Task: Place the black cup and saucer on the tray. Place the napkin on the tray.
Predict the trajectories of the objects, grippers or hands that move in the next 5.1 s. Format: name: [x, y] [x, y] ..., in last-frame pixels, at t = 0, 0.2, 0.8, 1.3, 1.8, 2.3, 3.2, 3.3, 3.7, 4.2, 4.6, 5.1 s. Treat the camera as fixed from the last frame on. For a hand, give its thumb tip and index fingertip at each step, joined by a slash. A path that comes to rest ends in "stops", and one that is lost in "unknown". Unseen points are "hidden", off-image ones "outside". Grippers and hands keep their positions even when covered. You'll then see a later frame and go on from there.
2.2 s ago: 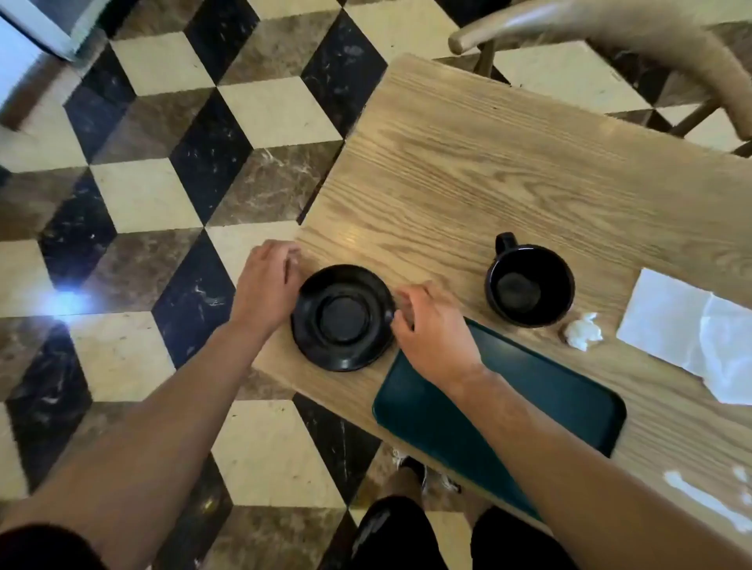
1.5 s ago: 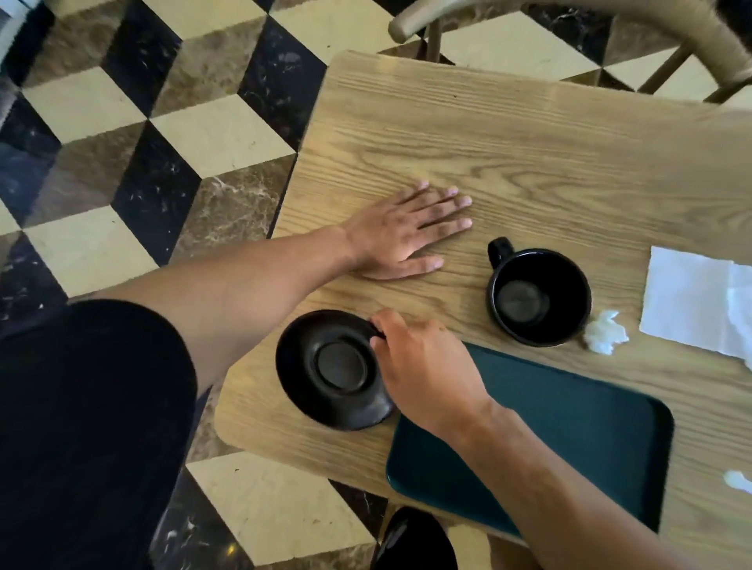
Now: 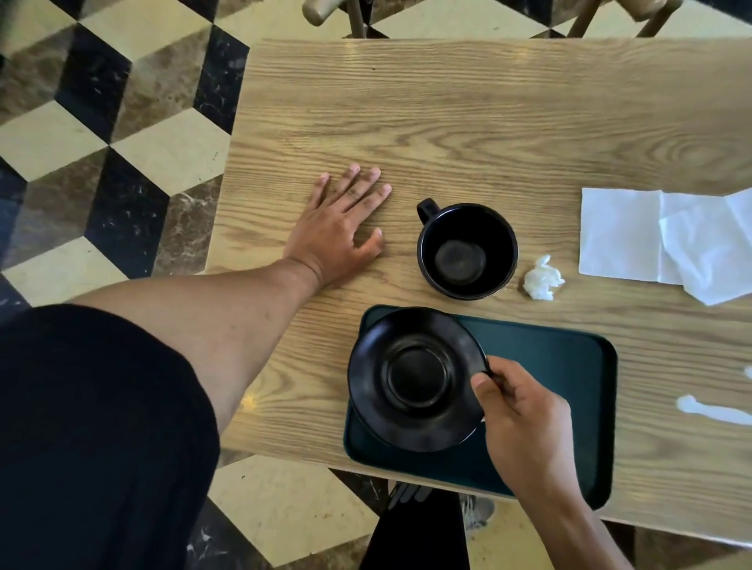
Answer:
black saucer: [417, 378] [412, 385] [408, 410] stops
black cup: [466, 250] [466, 250] [466, 250] [466, 250] [466, 250] [465, 245] [523, 365] [521, 365] [517, 358] [516, 354] [523, 360] [523, 360]
left hand: [377, 229]/[381, 183] [376, 229]/[379, 184] [378, 228]/[381, 184] [377, 227]/[382, 182] [377, 226]/[380, 183] [377, 227]/[381, 183] [378, 226]/[381, 182] [378, 226]/[380, 183] [379, 226]/[381, 182] [378, 225]/[380, 183] [376, 228]/[377, 185] [479, 228]/[479, 173]
right hand: [477, 374]/[470, 374] [477, 378]/[470, 373] [473, 410]/[472, 387] [470, 421]/[466, 401] [427, 277]/[514, 196] [426, 285]/[502, 201] [487, 419]/[546, 302] [484, 418]/[543, 302] [479, 411]/[541, 292] [481, 400]/[541, 286] [634, 319]/[628, 304] outside

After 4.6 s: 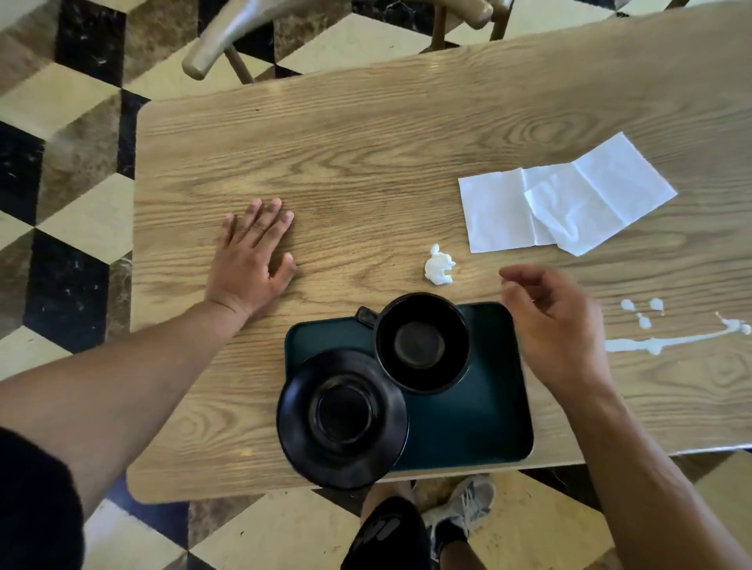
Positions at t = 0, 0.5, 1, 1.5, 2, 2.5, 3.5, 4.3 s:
white paper napkin: [599, 195] [599, 195] [595, 193] [593, 191] [591, 265] [514, 500] [486, 414] [515, 398]
left hand: [288, 253]/[282, 214] [376, 233]/[368, 184] [386, 232]/[377, 189] stops
right hand: [509, 283]/[502, 272] [617, 215]/[617, 198] [624, 216]/[616, 220] [626, 211]/[623, 214] [616, 298]/[620, 293] [516, 465]/[517, 464] [475, 420]/[491, 386] [510, 379]/[512, 362]

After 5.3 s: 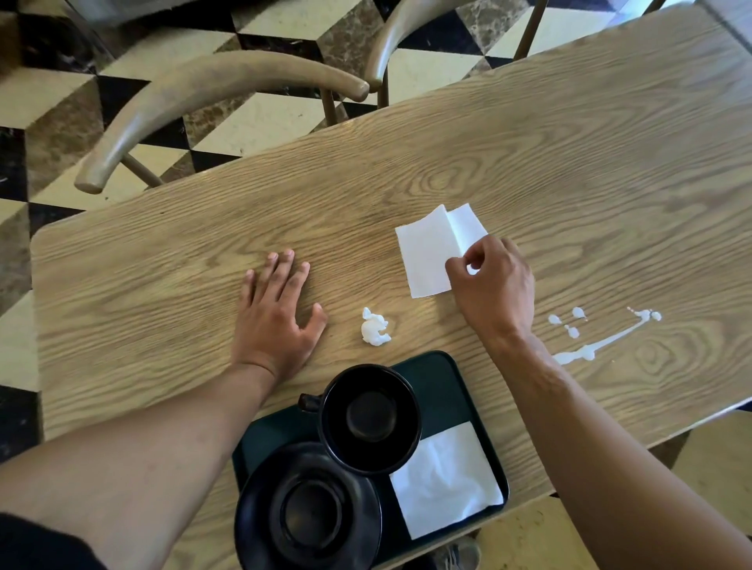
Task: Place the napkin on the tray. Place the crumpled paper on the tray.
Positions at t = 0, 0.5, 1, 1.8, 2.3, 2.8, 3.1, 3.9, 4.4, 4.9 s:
white paper napkin: [438, 248] [491, 284] [502, 353] [504, 493] [453, 493] [446, 485] stops
crumpled white paper ball: [375, 328] [375, 328] [375, 328] [375, 328] [375, 328] [375, 328] [375, 328] [375, 328] [379, 323] [473, 380]
right hand: [467, 258]/[470, 265] [531, 296]/[539, 293] [542, 339]/[497, 334] [515, 458]/[540, 487] [464, 460]/[467, 471] [474, 457]/[481, 446] [483, 451]/[483, 429] [431, 322]/[436, 323] [375, 329]/[375, 312] [461, 385]/[474, 378]

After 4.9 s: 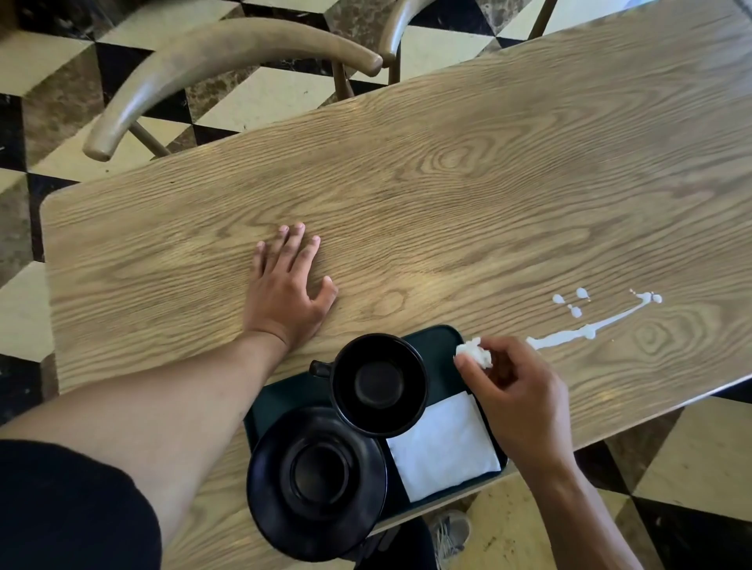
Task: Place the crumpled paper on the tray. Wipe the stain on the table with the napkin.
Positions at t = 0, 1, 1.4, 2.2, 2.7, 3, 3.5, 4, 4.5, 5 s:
white paper napkin: [443, 445] [443, 445] [443, 445] [443, 445] [443, 445] [440, 455] [505, 390] [664, 346] [742, 281] [748, 245]
crumpled white paper ball: [474, 354] [439, 356] [439, 356] [439, 367] stops
left hand: [325, 276]/[309, 238] [326, 275]/[310, 237] [325, 275]/[309, 236] [326, 276]/[311, 236] [326, 275]/[310, 237] [325, 275]/[310, 236] [324, 276]/[309, 238] [327, 245]/[311, 231] [519, 243]/[512, 207] [515, 243]/[515, 205]
right hand: [462, 358]/[474, 352] [465, 398]/[463, 368] [467, 406]/[455, 381] [436, 380]/[432, 352] [468, 406]/[458, 391] [467, 412]/[462, 407] [543, 384]/[557, 375] [676, 355]/[687, 340] outside [710, 267]/[710, 264]

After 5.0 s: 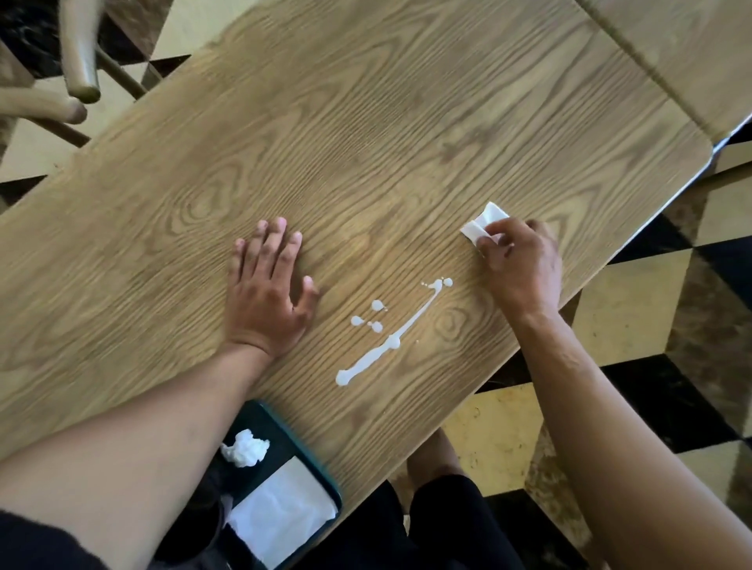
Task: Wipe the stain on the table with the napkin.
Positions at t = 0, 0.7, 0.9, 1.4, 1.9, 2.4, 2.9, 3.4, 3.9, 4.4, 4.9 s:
white paper napkin: [485, 226] [425, 293] [425, 274] [460, 251] [376, 278] [406, 318] [342, 366] [351, 379] [356, 364] [316, 335] [308, 401]
right hand: [484, 236]/[487, 228] [435, 291]/[429, 283] [430, 285]/[425, 277] [470, 249]/[470, 242] [384, 280]/[377, 276] [423, 318]/[411, 320] [345, 360]/[342, 352] [369, 380]/[361, 381] [361, 363]/[379, 347] [329, 327]/[327, 324] [325, 399]/[322, 412]

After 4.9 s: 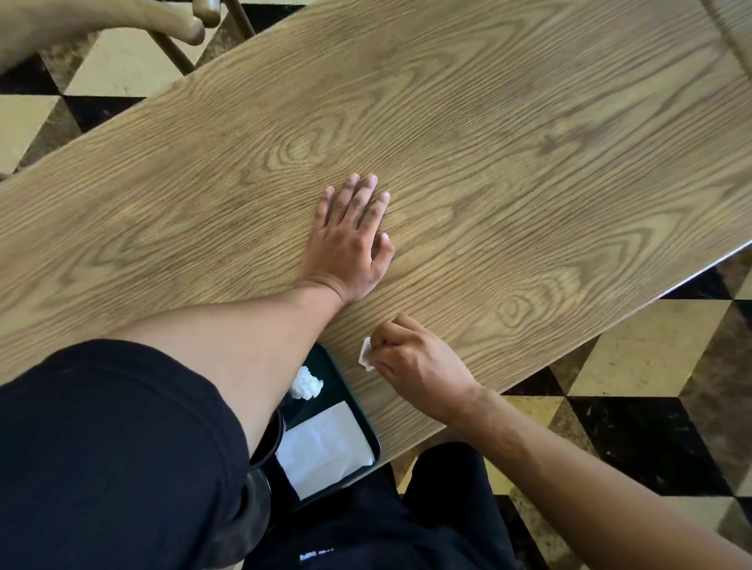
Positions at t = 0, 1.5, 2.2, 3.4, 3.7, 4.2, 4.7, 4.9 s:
white paper napkin: [368, 354] [506, 256] [389, 310] [410, 336] [335, 341] [298, 369] [310, 363] [310, 363]
left hand: [381, 232]/[376, 193] [376, 231]/[376, 191] [368, 227]/[377, 192] [376, 233]/[374, 198] [326, 234]/[330, 202] [283, 240]/[285, 210] [269, 261]/[269, 226] [199, 316]/[200, 278]
right hand: [381, 356]/[377, 367] [506, 261]/[504, 257] [406, 327]/[398, 328] [416, 339]/[410, 337] [337, 345]/[331, 333] [310, 372]/[294, 366] [346, 353]/[336, 340] [382, 378]/[370, 348]

